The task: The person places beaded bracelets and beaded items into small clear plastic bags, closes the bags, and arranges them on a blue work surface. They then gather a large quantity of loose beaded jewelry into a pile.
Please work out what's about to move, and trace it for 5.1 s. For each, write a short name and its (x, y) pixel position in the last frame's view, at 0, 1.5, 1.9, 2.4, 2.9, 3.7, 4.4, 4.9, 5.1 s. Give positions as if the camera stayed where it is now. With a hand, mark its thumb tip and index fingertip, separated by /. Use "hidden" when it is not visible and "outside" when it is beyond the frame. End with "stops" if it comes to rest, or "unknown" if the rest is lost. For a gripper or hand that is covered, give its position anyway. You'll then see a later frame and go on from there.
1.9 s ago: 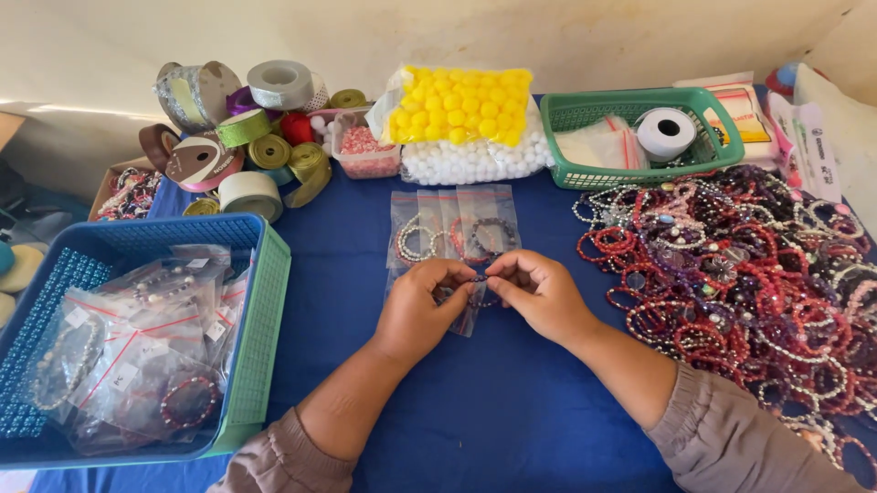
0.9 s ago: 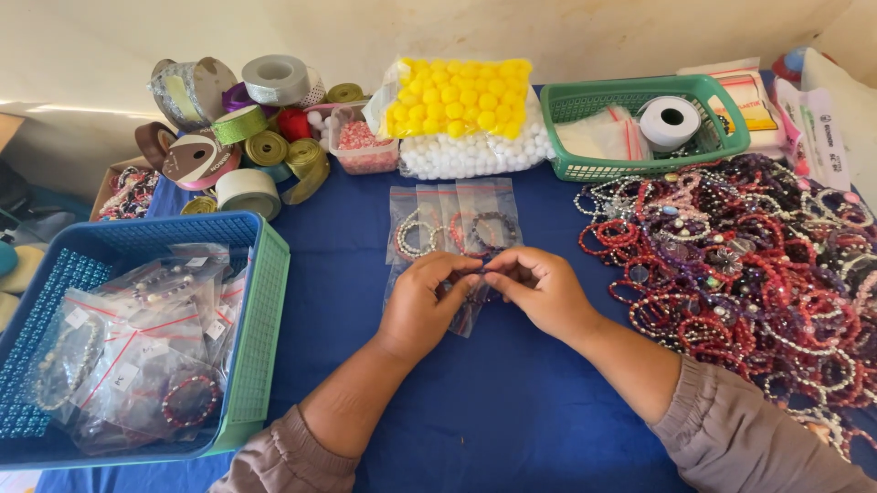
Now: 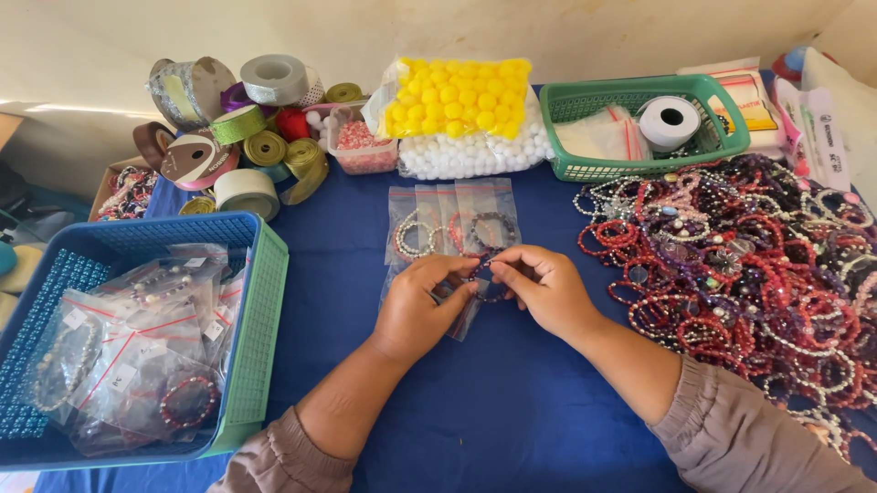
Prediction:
dark purple beaded bracelet: (488, 277) (474, 280) (487, 273) (488, 272) (484, 289) (469, 290) (462, 292) (463, 296) (471, 299)
small clear zip bag: (456, 312) (456, 312) (456, 312) (456, 312) (445, 296) (455, 293) (456, 292) (457, 308) (466, 308)
left hand: (474, 285)/(473, 261) (471, 280)/(463, 272) (474, 360)/(473, 257) (468, 354)/(461, 267) (481, 333)/(462, 255) (493, 326)/(470, 258) (486, 311)/(469, 255) (478, 283)/(455, 234) (465, 277)/(457, 241)
right hand: (498, 269)/(491, 267) (490, 287)/(489, 273) (499, 269)/(494, 258) (501, 269)/(496, 257) (493, 283)/(487, 273) (488, 290)/(490, 280) (476, 302)/(476, 292) (490, 276)/(489, 271) (499, 265)/(494, 263)

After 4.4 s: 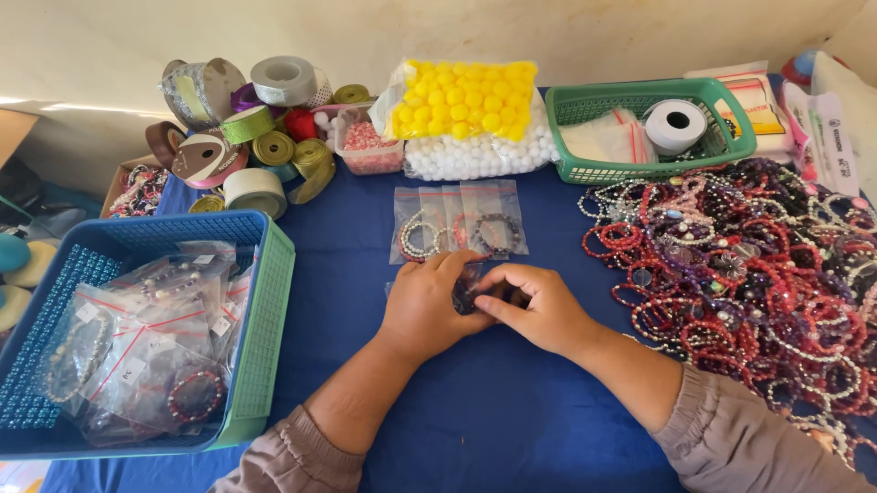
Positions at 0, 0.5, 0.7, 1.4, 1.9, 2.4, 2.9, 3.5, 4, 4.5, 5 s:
dark purple beaded bracelet: (467, 293) (468, 298) (476, 301) (483, 312) (477, 300) (475, 339) (472, 356) (473, 357) (477, 351) stops
small clear zip bag: (462, 293) (463, 309) (472, 309) (493, 290) (487, 278) (475, 317) (472, 334) (473, 337) (477, 328) (483, 329) (485, 330)
left hand: (491, 313)/(475, 257) (484, 284)/(461, 235) (470, 278)/(463, 242) (498, 331)/(498, 268) (495, 322)/(485, 254) (470, 273)/(473, 270) (478, 285)/(480, 281) (481, 286)/(484, 286) (476, 282)/(478, 280) (479, 285)/(482, 285) (483, 287)/(485, 287)
right hand: (481, 304)/(481, 293) (496, 278)/(494, 272) (505, 267)/(500, 265) (527, 247)/(520, 238) (518, 250)/(515, 252) (498, 278)/(495, 280) stops

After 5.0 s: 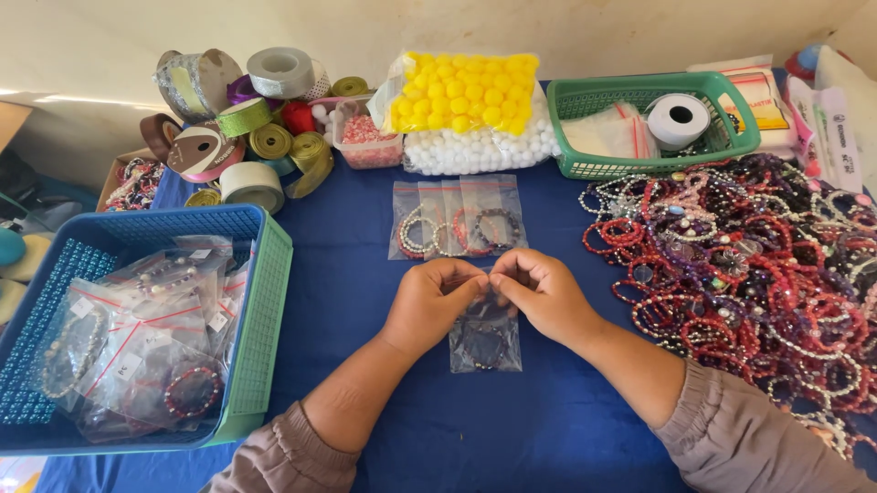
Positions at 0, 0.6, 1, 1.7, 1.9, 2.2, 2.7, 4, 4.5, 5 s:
dark purple beaded bracelet: (484, 346) (491, 348) (493, 350) (498, 347) (498, 348) (502, 345) (505, 336) (453, 291) (469, 306) (472, 309)
small clear zip bag: (485, 326) (489, 326) (493, 330) (498, 325) (498, 326) (501, 325) (502, 318) (454, 275) (475, 294) (478, 298)
left hand: (483, 283)/(486, 282) (477, 282)/(480, 278) (481, 283)/(483, 284) (479, 282)/(480, 281) (478, 282)/(479, 281) (481, 284)/(482, 284) (475, 280)/(477, 280) (430, 256)/(427, 251) (478, 278)/(478, 251) (480, 275)/(475, 270)
right hand: (496, 280)/(494, 281) (497, 279)/(495, 279) (494, 284)/(492, 284) (494, 280)/(491, 279) (493, 282)/(489, 282) (491, 281)/(492, 285) (490, 283)/(490, 269) (513, 254)/(515, 245) (497, 272)/(504, 265) (497, 276)/(508, 272)

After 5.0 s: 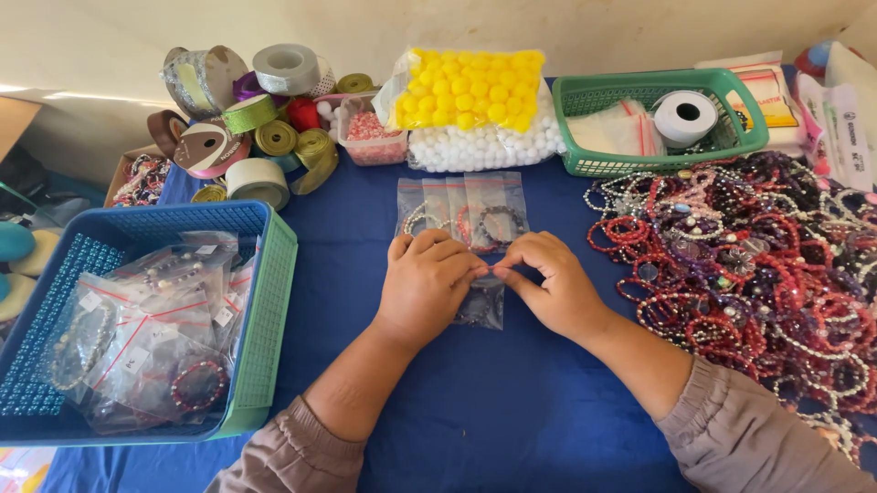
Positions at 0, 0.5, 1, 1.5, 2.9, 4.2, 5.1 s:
dark purple beaded bracelet: (473, 307) (472, 309) (479, 316) (498, 314) (521, 284) (520, 234) (529, 235)
small clear zip bag: (478, 296) (477, 296) (482, 304) (496, 302) (521, 257) (525, 210) (544, 238)
left hand: (481, 273)/(476, 268) (472, 268)/(470, 265) (480, 274)/(474, 272) (480, 275)/(474, 274) (493, 297)/(502, 248) (521, 256)/(514, 211) (548, 239)/(551, 215)
right hand: (497, 275)/(509, 270) (507, 266)/(506, 257) (498, 268)/(504, 264) (502, 268)/(506, 265) (548, 221)/(542, 223) (534, 245)/(526, 219) (559, 247)/(557, 235)

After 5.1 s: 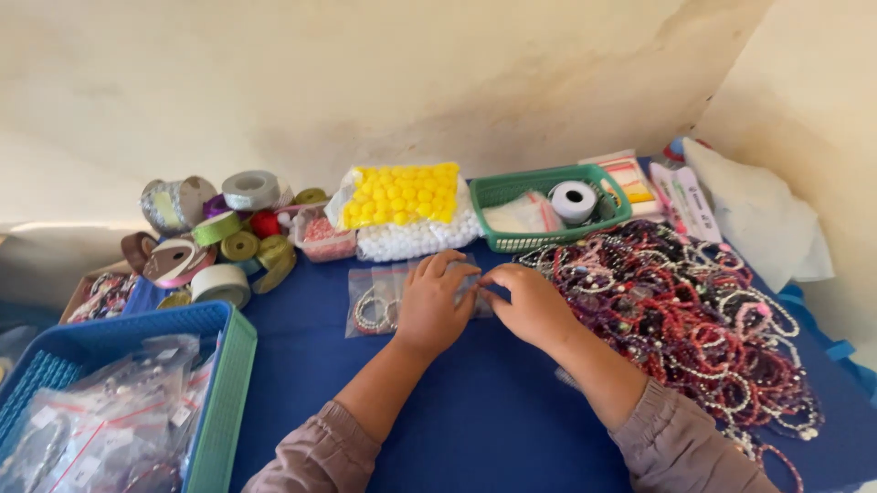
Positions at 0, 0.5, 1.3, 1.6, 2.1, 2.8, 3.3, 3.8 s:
small clear zip bag: hidden hidden (541, 218) (540, 218) (538, 212) (470, 307) (423, 361) (433, 358)
left hand: (474, 290)/(473, 270) (527, 225)/(534, 216) (531, 213)/(530, 211) (538, 206)/(532, 204) (540, 186)/(537, 186) (473, 281)/(465, 278) (426, 334)/(421, 330) (439, 348)/(427, 349)
right hand: (485, 297)/(483, 287) (562, 225)/(558, 216) (555, 218)/(558, 214) (554, 212)/(554, 211) (557, 206)/(557, 205) (494, 287)/(494, 289) (451, 337)/(451, 339) (444, 336)/(444, 338)

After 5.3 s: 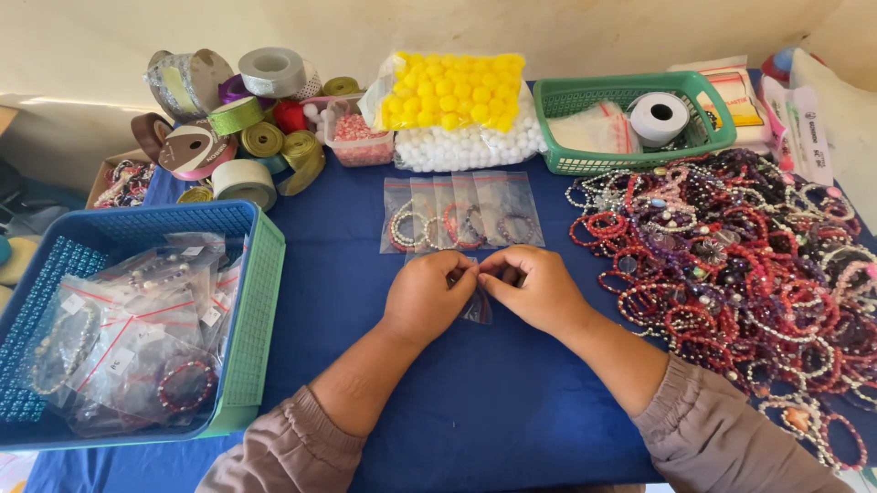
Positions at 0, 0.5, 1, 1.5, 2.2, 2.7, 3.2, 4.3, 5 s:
small clear zip bag: (476, 301) (481, 302) (475, 311) (469, 321) (474, 316) (469, 319) (465, 311) (454, 282) (462, 272)
left hand: (475, 272)/(472, 269) (477, 272)/(473, 274) (478, 277)/(471, 276) (478, 279)/(469, 277) (475, 280)/(468, 280) (481, 276)/(476, 269) (474, 264)/(468, 265) (448, 242)/(441, 245) (479, 301)/(464, 237)
right hand: (481, 281)/(483, 271) (486, 282)/(481, 269) (487, 278)/(487, 270) (487, 275)/(485, 268) (485, 284)/(486, 273) (483, 277)/(486, 269) (483, 278)/(488, 271) (499, 294)/(479, 295) (487, 282)/(480, 278)

